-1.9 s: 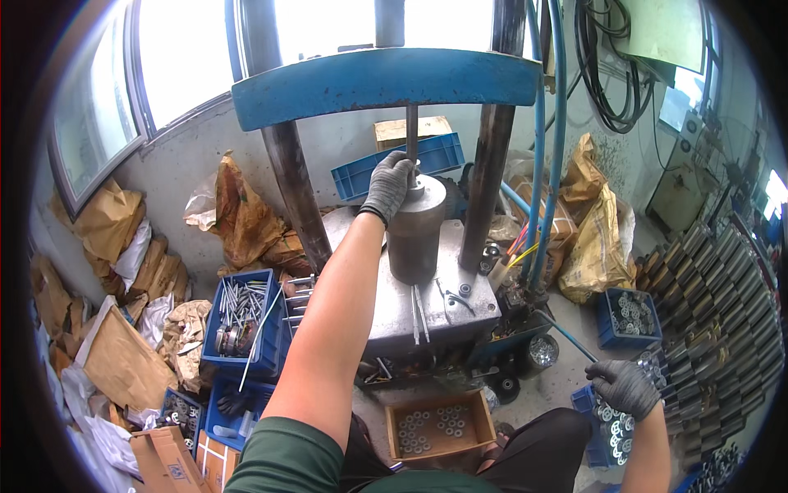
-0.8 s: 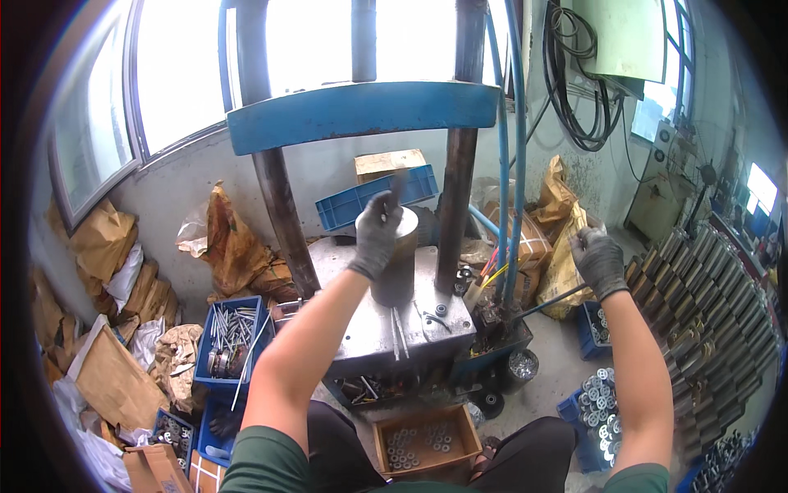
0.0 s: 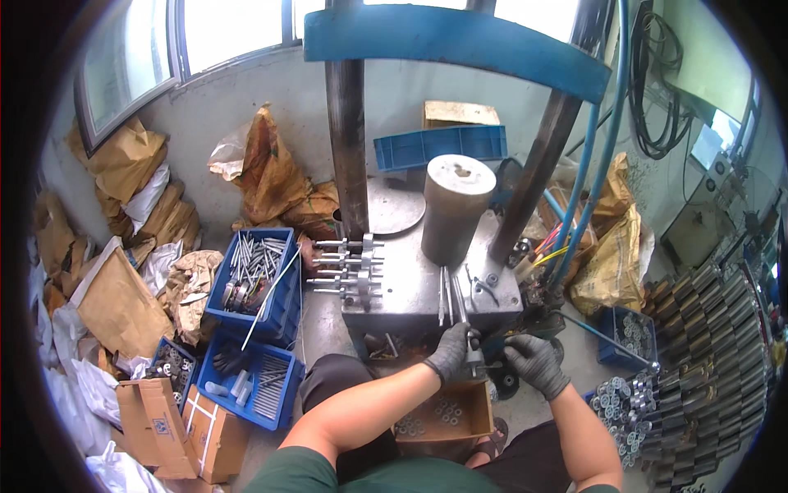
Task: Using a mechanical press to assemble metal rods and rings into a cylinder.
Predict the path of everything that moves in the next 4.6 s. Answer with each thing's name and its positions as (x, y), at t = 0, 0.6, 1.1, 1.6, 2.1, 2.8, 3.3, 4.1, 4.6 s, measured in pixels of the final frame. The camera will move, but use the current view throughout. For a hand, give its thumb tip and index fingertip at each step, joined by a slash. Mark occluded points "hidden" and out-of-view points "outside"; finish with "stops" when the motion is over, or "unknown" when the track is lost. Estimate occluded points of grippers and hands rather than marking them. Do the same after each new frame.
steel rod with fitted rings: (474, 355) (469, 356) (359, 241) (344, 227) stops
slim steel rod: (441, 297) (441, 297) (441, 297) (441, 297) (441, 297) (441, 297) (435, 282) (427, 287) (430, 287)
left hand: (468, 327)/(475, 333) (474, 354)/(478, 362) (346, 229)/(348, 228) (335, 232)/(336, 226) (433, 298)/(433, 281) (442, 320)/(447, 310) (439, 320)/(444, 308) (426, 311)/(427, 303) (431, 304)/(428, 286)
right hand: (509, 350)/(510, 341) (492, 359)/(491, 352) (479, 371)/(480, 364) (482, 378)/(481, 371) (486, 384)/(484, 374) (443, 411)/(442, 401) (441, 412)/(441, 408) (454, 399)/(451, 385) (506, 336)/(499, 329)

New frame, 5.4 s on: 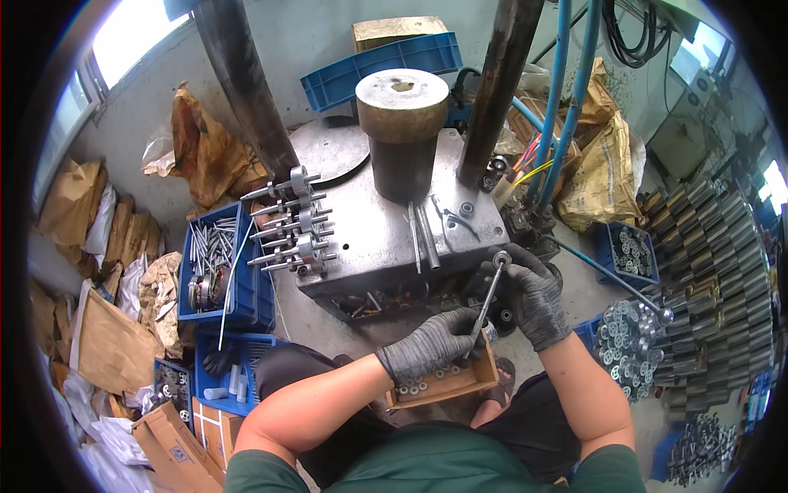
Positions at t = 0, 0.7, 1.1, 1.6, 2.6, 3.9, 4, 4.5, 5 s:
slim steel rod: (488, 301) (483, 303) (483, 299) (487, 298) (491, 283) (609, 317) (621, 339) hidden hidden
left hand: (478, 344)/(488, 324) (472, 338)/(484, 315) (471, 339)/(482, 313) (468, 337)/(482, 310) (467, 318)/(465, 292) (381, 238)/(378, 227) (382, 241)/(380, 229) (373, 237)/(370, 224) (366, 235)/(363, 222)
right hand: (511, 270)/(506, 248) (509, 264)/(493, 257) (494, 272)/(488, 260) (512, 270)/(492, 257) (519, 256)/(493, 248) (589, 303)/(581, 306) (605, 337)/(599, 340) (627, 404)/(632, 403) (644, 397)/(644, 393)

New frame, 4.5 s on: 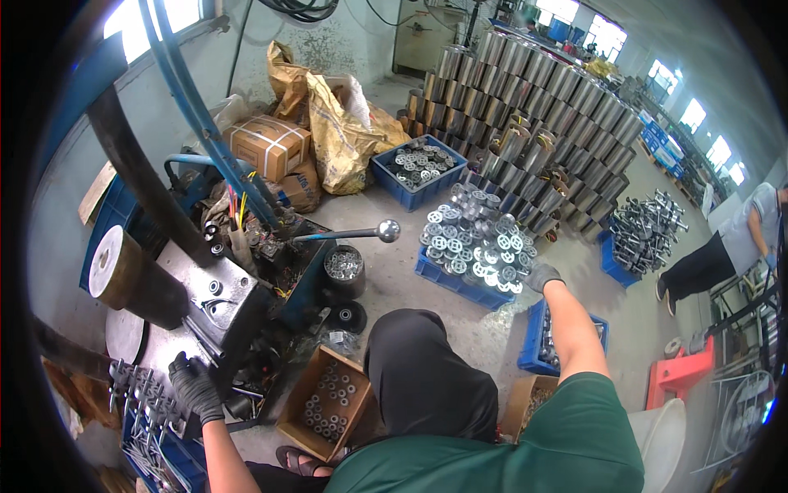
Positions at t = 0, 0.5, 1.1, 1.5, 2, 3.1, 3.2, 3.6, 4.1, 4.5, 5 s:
slim steel rod: hidden hidden hidden hidden hidden hidden hidden (251, 363) (277, 354) (269, 370) (263, 356)
small metal bearing ring: hidden hidden hidden hidden hidden hidden hidden hidden (279, 359) (265, 366) (246, 346)
perforated silver metal wheel: hidden hidden hidden hidden (508, 223) (374, 282) (364, 283) (219, 326) (223, 331) (236, 317) (243, 303)
left hand: (190, 362)/(182, 355) (187, 364)/(178, 357) (186, 366)/(179, 358) (188, 366)/(180, 358) (188, 365)/(181, 357) (196, 363)/(187, 354) (197, 365)/(187, 355) (267, 381)/(261, 362) (294, 372)/(291, 356) (282, 371)/(287, 366) (262, 352)/(267, 347)
right hand: (523, 278)/(529, 271) (533, 259)/(531, 255) (509, 235)/(509, 235) (500, 239)/(502, 231) (492, 242)/(504, 232) (386, 299)/(381, 274) (370, 304)/(362, 277) (228, 353)/(213, 322) (236, 355)/(220, 315) (251, 338)/(233, 293) (254, 313)/(247, 278)

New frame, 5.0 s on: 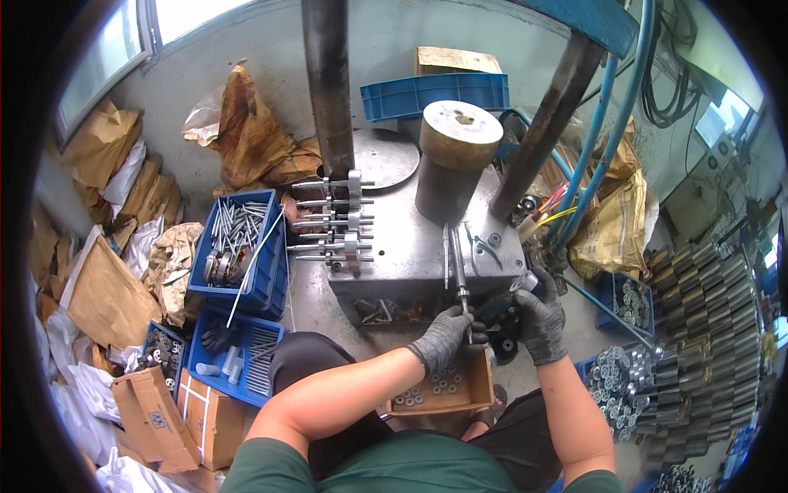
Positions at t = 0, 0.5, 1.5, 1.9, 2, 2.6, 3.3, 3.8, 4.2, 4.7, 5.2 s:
blue press lever with ball knob: (612, 314) (612, 314) (612, 314) (604, 309) (605, 308) (609, 258) (606, 269) (601, 304) (596, 303) (586, 329) (587, 329)
dark steel pressing tube: (458, 259) (460, 258) (460, 257) (488, 237) (484, 236) (400, 50) (469, 30) (467, 29) (459, 31) (473, 35) (472, 34)
slim steel rod: (467, 314) (472, 305) (475, 304) (469, 239) (467, 220) (447, 95) (457, 91) (459, 94) (451, 95) (465, 92) (464, 92)
small metal bearing ring: (463, 295) (470, 289) (470, 287) (463, 224) (461, 206) (439, 84) (463, 66) (463, 71) (456, 73) (468, 74) (466, 73)
perforated silver metal wheel: (526, 282) (517, 142) (467, 119) stops
left hand: (473, 313)/(475, 313) (478, 306)/(478, 303) (478, 309)/(478, 306) (475, 300)/(477, 282) (472, 272)/(469, 243) (446, 84)/(441, 67) (468, 82)/(462, 71) (470, 80)/(463, 67) (468, 95)/(460, 86) (471, 91)/(465, 92) (471, 91)/(465, 93)
right hand: (520, 294)/(532, 267) (513, 153)/(521, 134) (545, 191)/(545, 179) (627, 341)/(632, 335) (629, 334)/(631, 327) (641, 197)/(658, 186) (646, 227)/(651, 220) (623, 331)/(624, 309) (614, 344)/(609, 325) (589, 389)/(591, 386) (590, 384)/(596, 386)

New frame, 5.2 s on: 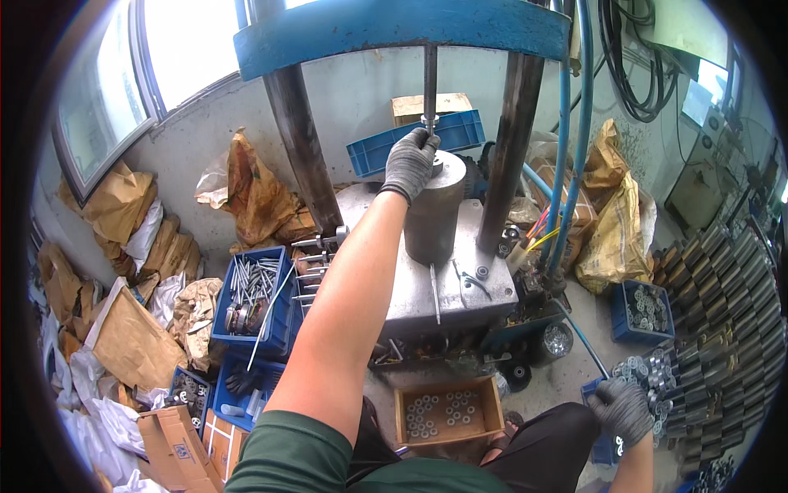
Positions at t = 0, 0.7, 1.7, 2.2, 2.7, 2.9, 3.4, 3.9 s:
blue press lever with ball knob: (586, 345) (593, 310) (586, 344) (587, 330) (588, 338) (587, 333) (587, 333) (591, 338)
dark steel pressing tube: (431, 81) (429, 92) (430, 90) (430, 96) (431, 99) stops
small metal bearing ring: (430, 121) (428, 129) (430, 127) (430, 133) stops
left hand: (436, 138)/(433, 140) (434, 141)/(428, 135) (422, 126)/(430, 133) (430, 130)/(433, 136) stops
right hand: (591, 399)/(600, 400) (633, 298)/(634, 287) (593, 402)/(599, 399) (607, 375)/(605, 363) (605, 388)/(601, 379) (606, 383)/(601, 374) (608, 379)/(603, 370) (606, 387)/(603, 377)

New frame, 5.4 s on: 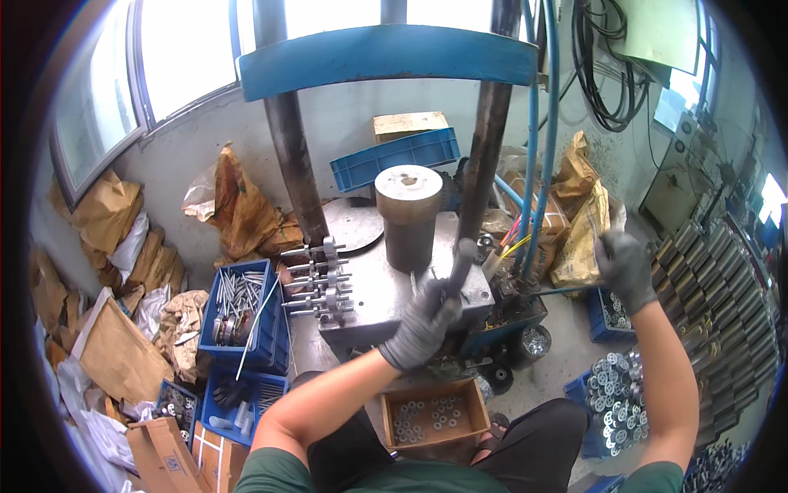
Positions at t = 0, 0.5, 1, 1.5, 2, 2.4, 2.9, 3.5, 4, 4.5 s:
dark steel pressing tube: (459, 271) (439, 306) (429, 306) stops
slim steel rod: hidden (447, 353) (441, 361) (391, 313) (311, 267) stops
slim steel rod: (414, 285) (414, 285) (414, 285) (414, 285) (414, 285) (414, 285) (423, 293) (417, 293) (394, 293) (426, 330)
small metal bearing ring: hidden (442, 339) (437, 343) (388, 312) (307, 266) stops
perforated silver metal wheel: hidden (452, 364) (450, 368) (405, 325) (330, 265) stops
left hand: (452, 298)/(456, 286) (444, 331)/(449, 332) (441, 335)/(448, 343) (398, 314)/(400, 310) (298, 264)/(302, 265) (363, 292)/(363, 281) (421, 331)/(422, 316) (409, 335)/(408, 321) (384, 294)/(386, 286) (400, 304)/(404, 298)
right hand: (601, 244)/(606, 244) (511, 347)/(511, 332) (473, 367)/(472, 359) (480, 370)/(479, 365) (474, 374)/(474, 370) (472, 381)/(467, 372) (456, 420)/(448, 415) (439, 423)/(436, 411) (440, 427)/(437, 420) (470, 348)/(465, 340)

